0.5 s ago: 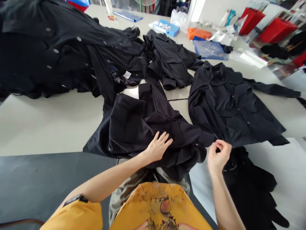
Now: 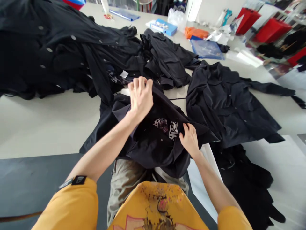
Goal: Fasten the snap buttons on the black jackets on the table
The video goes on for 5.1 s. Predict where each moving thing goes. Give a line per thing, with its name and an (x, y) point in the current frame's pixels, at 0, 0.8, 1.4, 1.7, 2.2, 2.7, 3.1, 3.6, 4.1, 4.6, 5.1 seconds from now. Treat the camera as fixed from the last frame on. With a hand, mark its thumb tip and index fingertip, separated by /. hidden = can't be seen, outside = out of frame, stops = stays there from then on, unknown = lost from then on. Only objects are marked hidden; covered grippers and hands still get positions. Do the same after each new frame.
left hand: (153, 97)/(156, 90) (163, 139)/(169, 140) (164, 156)/(165, 153) (162, 152)/(163, 150) (162, 150)/(157, 151) (160, 145)/(158, 147) (162, 147)/(156, 149) (164, 146)/(157, 148) (165, 140)/(161, 142) (168, 145)/(163, 146) (166, 151)/(167, 150)

